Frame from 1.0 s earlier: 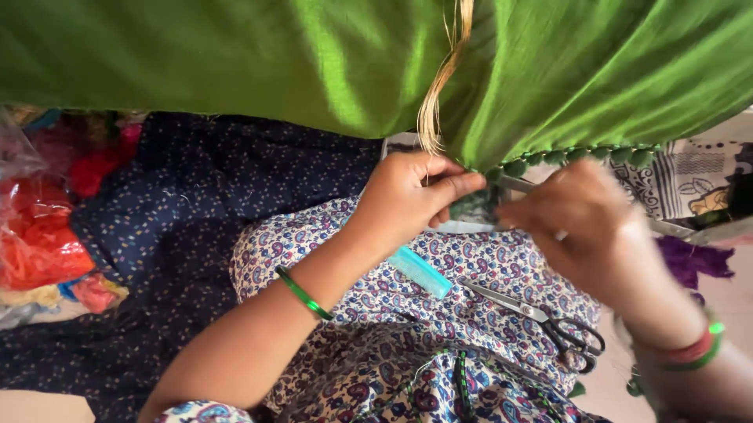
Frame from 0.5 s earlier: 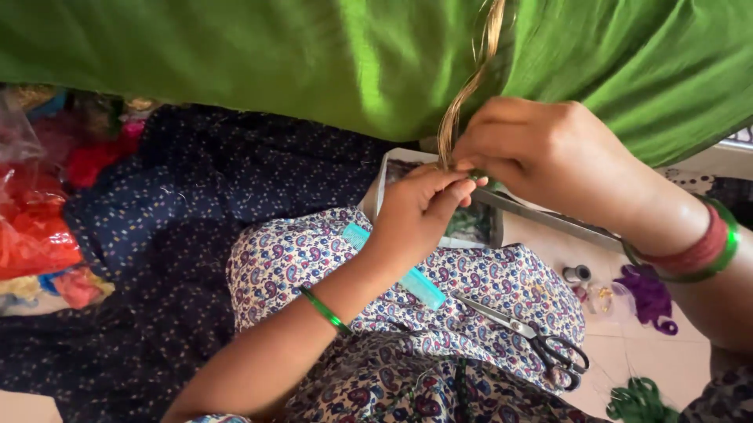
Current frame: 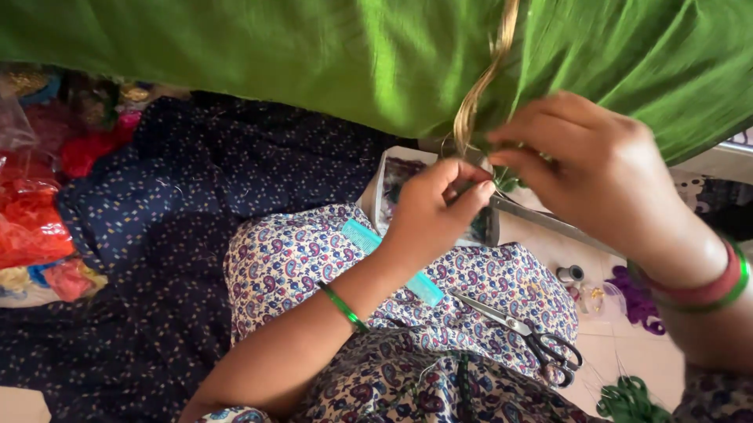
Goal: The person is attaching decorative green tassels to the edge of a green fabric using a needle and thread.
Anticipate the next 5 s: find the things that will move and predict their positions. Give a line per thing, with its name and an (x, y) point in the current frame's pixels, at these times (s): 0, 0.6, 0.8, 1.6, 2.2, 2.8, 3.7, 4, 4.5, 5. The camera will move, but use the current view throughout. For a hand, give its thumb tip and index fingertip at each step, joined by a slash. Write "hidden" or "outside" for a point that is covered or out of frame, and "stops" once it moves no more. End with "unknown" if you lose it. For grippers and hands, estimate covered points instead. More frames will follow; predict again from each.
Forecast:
green silk fabric: (376, 61) (395, 62) (414, 57) (417, 57) (423, 49) (438, 55) (445, 61) (451, 59) (445, 54) (443, 52)
green tassel: (497, 180) (489, 190) (492, 187) (487, 198) (488, 189) (488, 206) (498, 199) (503, 203) (498, 201) (503, 205)
short gold thread strand: (491, 176) (505, 193) (502, 193) (489, 192) (493, 183) (489, 190) (499, 193) (503, 194) hidden hidden
left hand: (483, 189)/(479, 180) (481, 197)/(478, 186) (486, 194)/(485, 184) (477, 202)/(478, 192) (481, 197)/(479, 189) (489, 202)/(479, 191) (496, 204)/(494, 197) (498, 205)/(500, 191) (487, 199)/(486, 195) (491, 198)/(489, 197)
right hand: (502, 163)/(504, 146) (536, 213)/(526, 206) (494, 158)/(478, 152) (535, 212)/(513, 201) (523, 180)/(518, 161) (499, 190)/(493, 189) (501, 187)/(513, 183) (524, 212)/(523, 203) (514, 189)/(530, 162) (520, 199)/(525, 183)

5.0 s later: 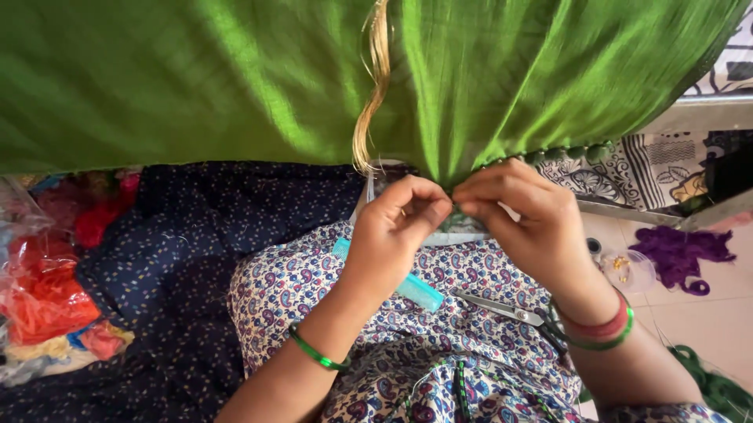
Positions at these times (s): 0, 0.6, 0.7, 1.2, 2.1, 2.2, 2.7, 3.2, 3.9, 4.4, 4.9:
green silk fabric: (365, 80) (375, 81) (376, 83) (386, 81) (378, 87) (382, 89) (376, 85) (373, 83) (390, 79) (367, 84) (385, 102)
green tassel: (455, 213) (470, 211) (454, 200) (456, 215) (461, 216) (455, 217) (458, 220) (461, 217) (466, 212) (440, 191) (428, 177)
short gold thread strand: hidden (460, 201) (460, 201) (459, 201) (445, 204) (449, 201) hidden hidden (472, 196) (442, 194) (430, 181)
left hand: (446, 206)/(444, 206) (460, 223)/(458, 216) (463, 228)/(459, 218) (440, 209)/(450, 184) (431, 204)/(426, 205) (440, 209)/(438, 208) (439, 208)/(438, 203) (439, 199)/(435, 192) (451, 192)/(452, 193) (436, 217)/(435, 214) (424, 201)/(420, 199)
right hand: (468, 205)/(467, 190) (474, 189)/(478, 180) (462, 211)/(462, 204) (480, 203)/(482, 197) (485, 211)/(474, 198) (473, 219)/(468, 203) (470, 193)/(473, 170) (457, 201)/(449, 184) (499, 196)/(509, 195) (453, 223)/(450, 220) (523, 363)/(501, 336)

